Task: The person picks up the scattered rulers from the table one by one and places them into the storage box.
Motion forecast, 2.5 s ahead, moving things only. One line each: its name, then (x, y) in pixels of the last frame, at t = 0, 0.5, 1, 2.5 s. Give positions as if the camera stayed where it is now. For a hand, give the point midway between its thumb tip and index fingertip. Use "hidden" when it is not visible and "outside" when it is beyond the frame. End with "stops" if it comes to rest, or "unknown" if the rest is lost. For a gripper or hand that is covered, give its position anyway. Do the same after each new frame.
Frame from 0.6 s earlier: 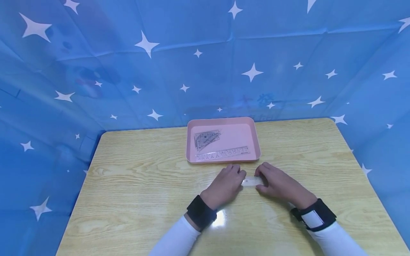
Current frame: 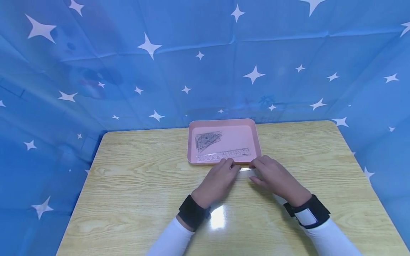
small clear plastic ruler: (246, 173) (235, 161) (230, 152) (226, 137)
left hand: (235, 170) (228, 160) (221, 154) (218, 144)
right hand: (248, 171) (239, 159) (234, 150) (231, 138)

